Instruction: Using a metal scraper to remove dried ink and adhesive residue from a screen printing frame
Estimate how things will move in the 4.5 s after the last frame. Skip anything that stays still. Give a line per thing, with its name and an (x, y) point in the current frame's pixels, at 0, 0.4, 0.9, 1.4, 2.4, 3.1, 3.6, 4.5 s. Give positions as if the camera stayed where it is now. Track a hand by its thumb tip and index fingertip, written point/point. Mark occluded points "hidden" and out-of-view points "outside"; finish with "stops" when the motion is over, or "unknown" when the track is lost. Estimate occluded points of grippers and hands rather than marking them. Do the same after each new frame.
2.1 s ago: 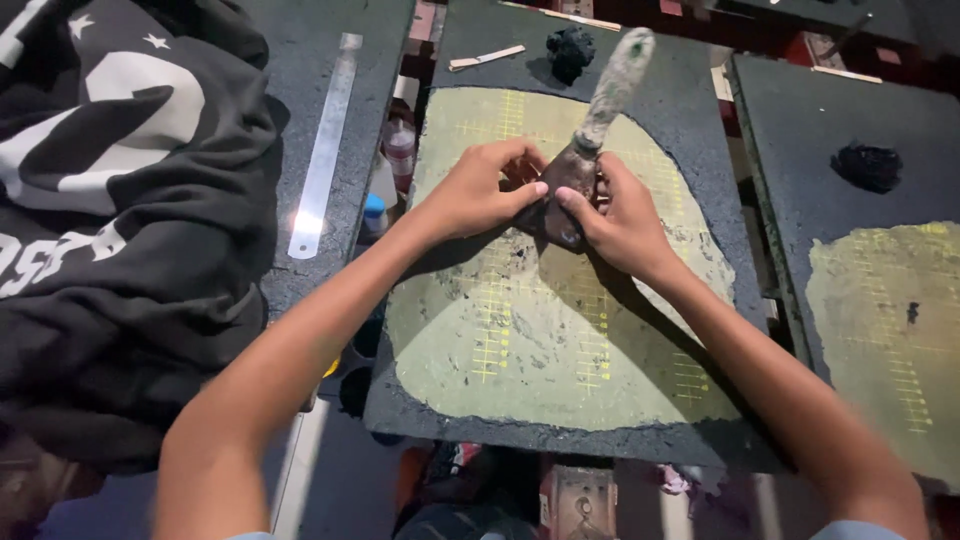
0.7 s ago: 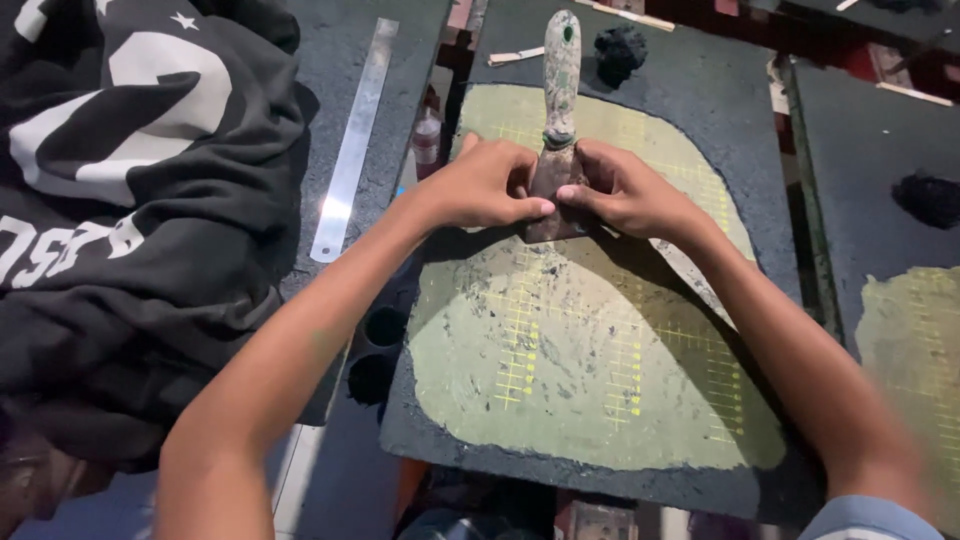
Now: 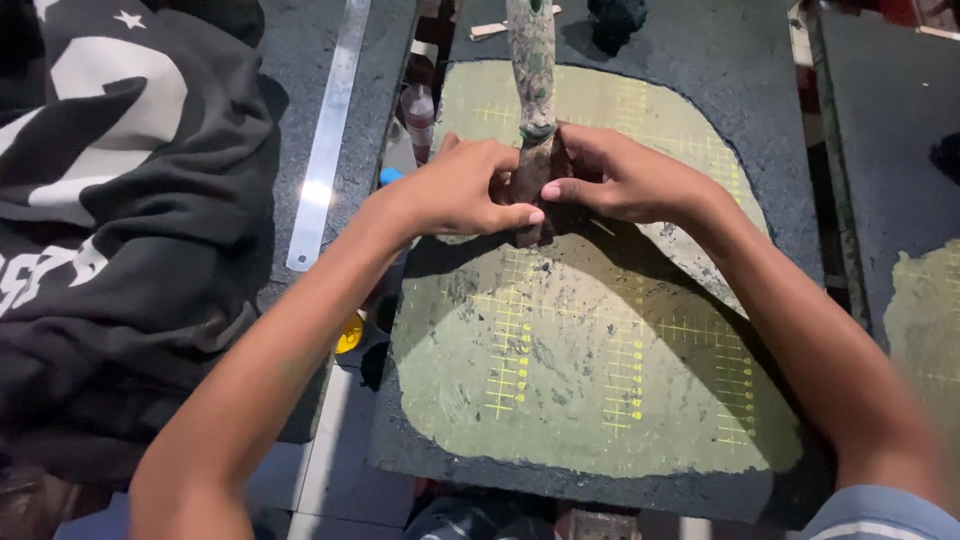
metal scraper with paint-stained handle: (537, 129) (531, 132) (521, 131) (514, 135) (556, 112) (566, 132) (566, 123) (559, 136)
left hand: (534, 213)/(507, 205) (540, 210)/(524, 203) (530, 208)/(513, 200) (539, 218)/(489, 215) (544, 191)/(530, 187) (556, 211)/(536, 209) (548, 201)/(522, 200) (551, 219)/(530, 217)
right hand: (540, 188)/(547, 179) (542, 187)/(551, 180) (539, 205)/(543, 162) (543, 202)/(536, 160) (554, 193)/(567, 158) (552, 213)/(564, 178) (557, 206)/(572, 179) (550, 217)/(556, 185)

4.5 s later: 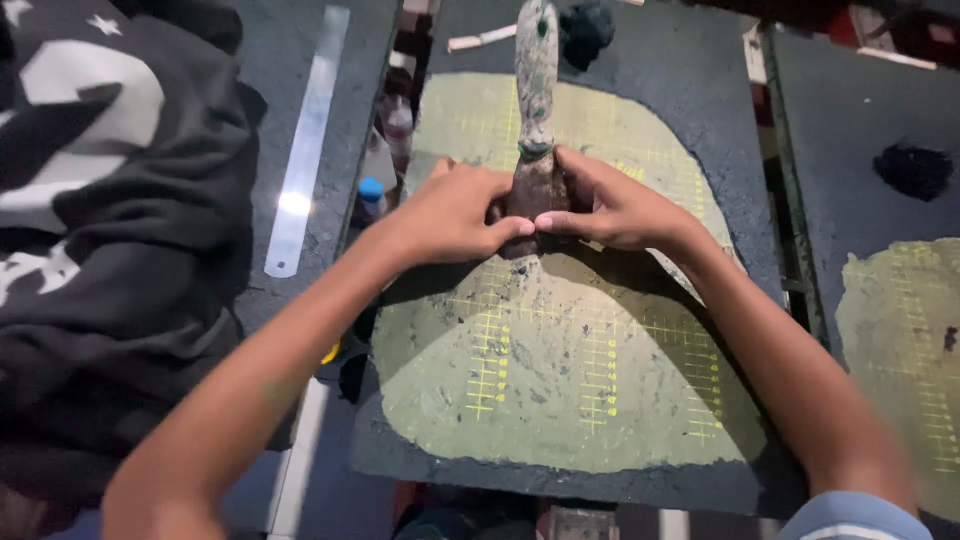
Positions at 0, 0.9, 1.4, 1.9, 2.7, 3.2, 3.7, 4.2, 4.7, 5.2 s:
metal scraper with paint-stained handle: (535, 145) (577, 145) (574, 155) (594, 157) (515, 152) (513, 147) (507, 153) (554, 133) (572, 137) (570, 138)
left hand: (529, 225)/(509, 223) (545, 215)/(523, 212) (546, 223)/(525, 226) (557, 224)/(533, 223) (514, 229)/(491, 226) (508, 221)/(490, 225) (523, 237)/(494, 237) (547, 212)/(539, 228) (537, 196)/(521, 202) (538, 199)/(517, 208)
right hand: (528, 222)/(534, 192) (562, 219)/(584, 200) (551, 221)/(574, 208) (571, 230)/(581, 198) (535, 217)/(543, 189) (530, 217)/(539, 187) (533, 220)/(533, 188) (541, 212)/(553, 183) (543, 230)/(557, 189) (540, 222)/(579, 192)

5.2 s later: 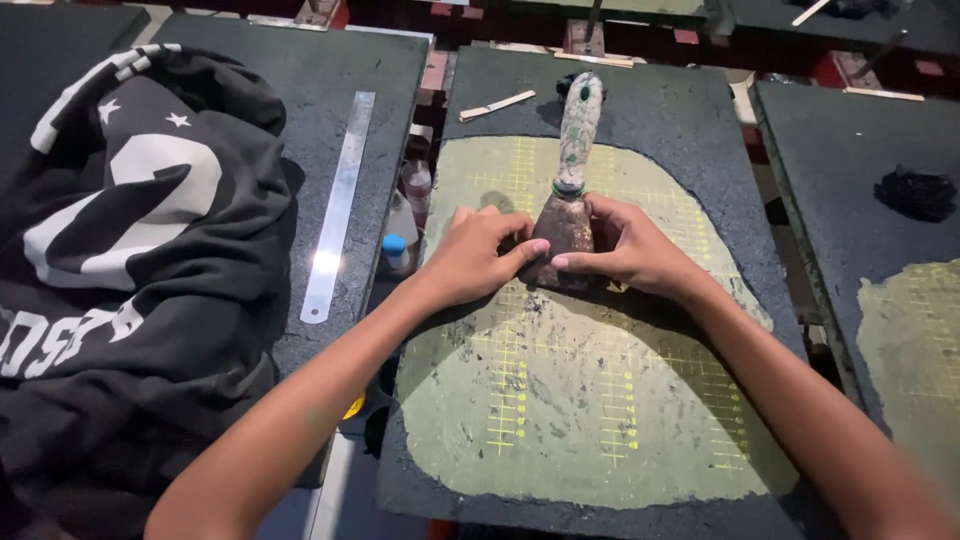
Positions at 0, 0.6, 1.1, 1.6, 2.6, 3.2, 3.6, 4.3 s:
metal scraper with paint-stained handle: (567, 187) (567, 187) (565, 186) (565, 188) (561, 180) (589, 201) (582, 205) (593, 197)
left hand: (543, 243)/(525, 252) (543, 244)/(525, 253) (543, 245)/(525, 251) (543, 245)/(523, 252) (543, 251)/(521, 249) (554, 273)/(538, 262) (554, 280)/(530, 273) (555, 261)/(546, 264)
right hand: (544, 263)/(578, 234) (540, 266)/(578, 237) (540, 263)/(579, 238) (542, 265)/(579, 239) (550, 250)/(571, 225) (569, 271)/(562, 231) (563, 277)/(559, 236) (572, 265)/(566, 234)

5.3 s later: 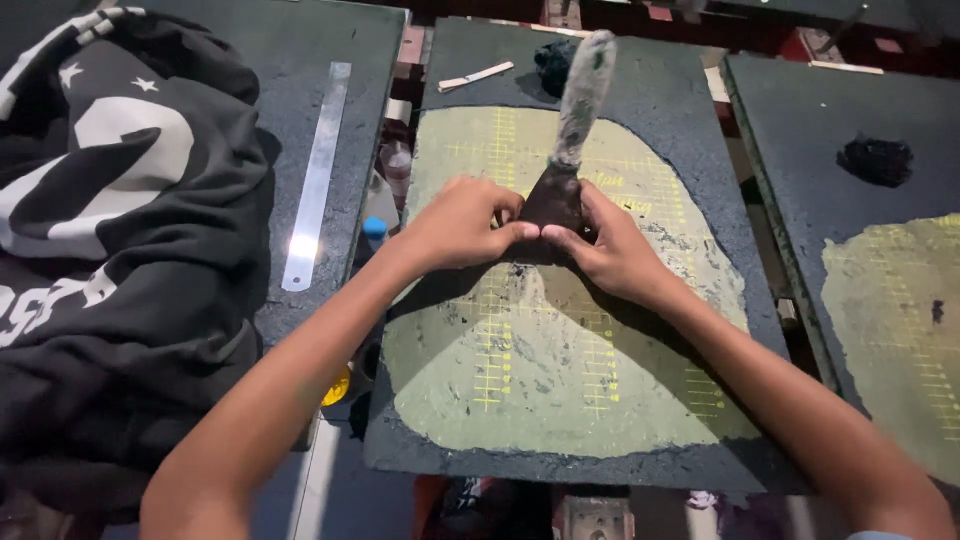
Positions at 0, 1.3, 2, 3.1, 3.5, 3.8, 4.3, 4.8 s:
metal scraper with paint-stained handle: (564, 164) (554, 175) (591, 158) (634, 236) (618, 240) (613, 189) (581, 190) (576, 197)
left hand: (528, 233)/(509, 235) (530, 246)/(509, 253) (553, 225)/(547, 205) (567, 258)/(563, 256) (554, 262)/(545, 258) (551, 227)/(542, 223) (544, 252)/(525, 243) (534, 261)/(517, 251)
right hand: (546, 229)/(547, 203) (541, 239)/(546, 203) (557, 225)/(573, 211) (560, 282)/(567, 288) (547, 288)/(555, 296) (556, 247)/(571, 249) (554, 253)/(563, 227) (547, 258)/(557, 230)

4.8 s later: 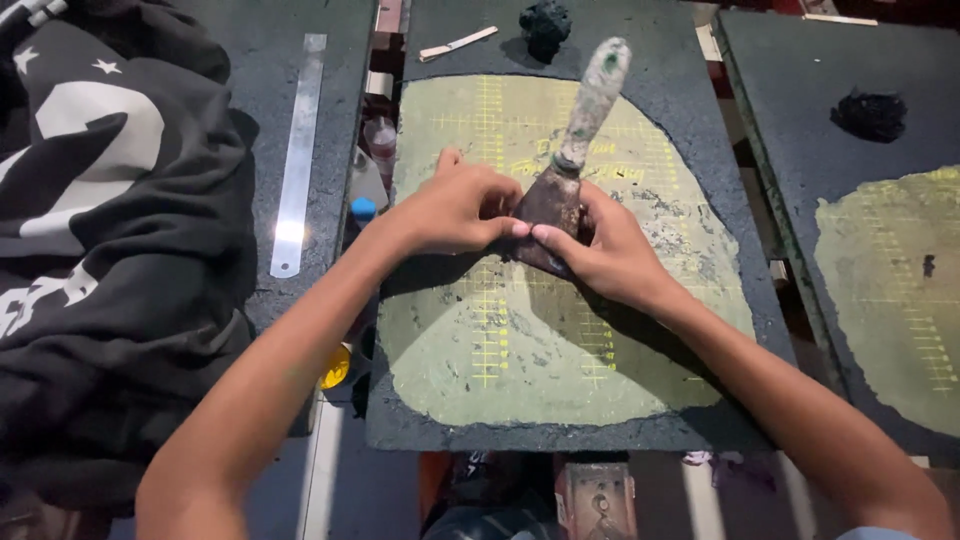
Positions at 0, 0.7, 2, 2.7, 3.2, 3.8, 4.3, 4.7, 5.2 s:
metal scraper with paint-stained handle: (566, 165) (563, 164) (547, 147) (537, 155) (552, 145) (548, 156) (546, 156) (551, 163) (600, 190)
left hand: (526, 233)/(508, 224) (526, 236)/(505, 228) (518, 221)/(500, 216) (511, 234)/(499, 228) (516, 218)/(502, 214) (522, 233)/(501, 226) (518, 232)/(504, 225) (520, 237)/(507, 230) (542, 237)/(533, 235)
right hand: (538, 229)/(548, 200) (536, 232)/(543, 205) (529, 217)/(542, 192) (530, 226)/(536, 202) (534, 211)/(539, 187) (533, 223)/(532, 200) (531, 221)/(529, 190) (532, 230)/(528, 203) (567, 254)/(581, 261)

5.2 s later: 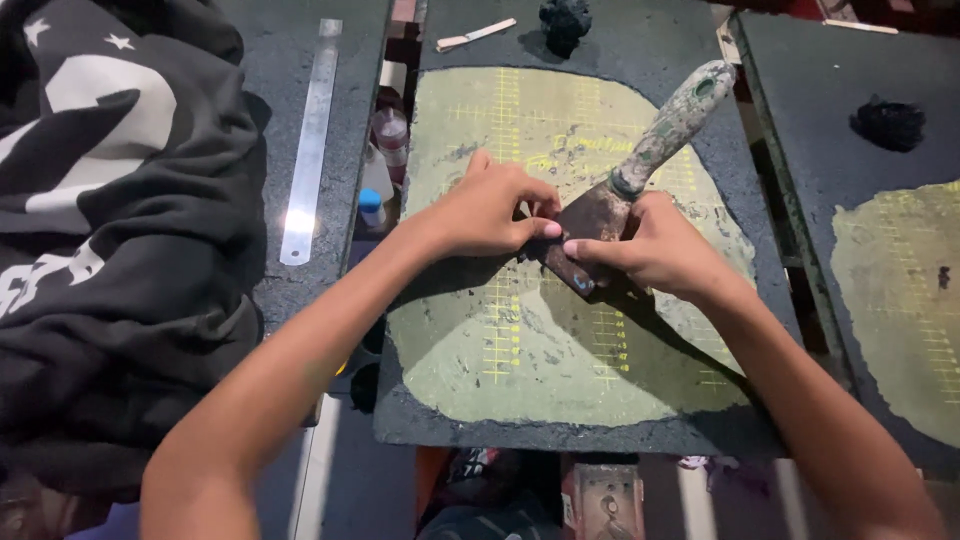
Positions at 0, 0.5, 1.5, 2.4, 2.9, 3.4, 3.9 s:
metal scraper with paint-stained handle: (622, 185) (613, 191) (548, 156) (539, 163) (581, 139) (570, 158) (577, 147)
left hand: (560, 230)/(551, 229) (548, 241)/(539, 237) (520, 238)/(497, 236) (514, 243)/(500, 235) (531, 208)/(522, 212) (526, 231)/(511, 230) (532, 219)/(519, 222)
right hand: (585, 249)/(599, 257) (558, 257)/(577, 271) (526, 230)/(550, 187) (532, 226)/(547, 192) (558, 207)/(590, 171) (548, 227)/(567, 192) (558, 217)/(580, 184)

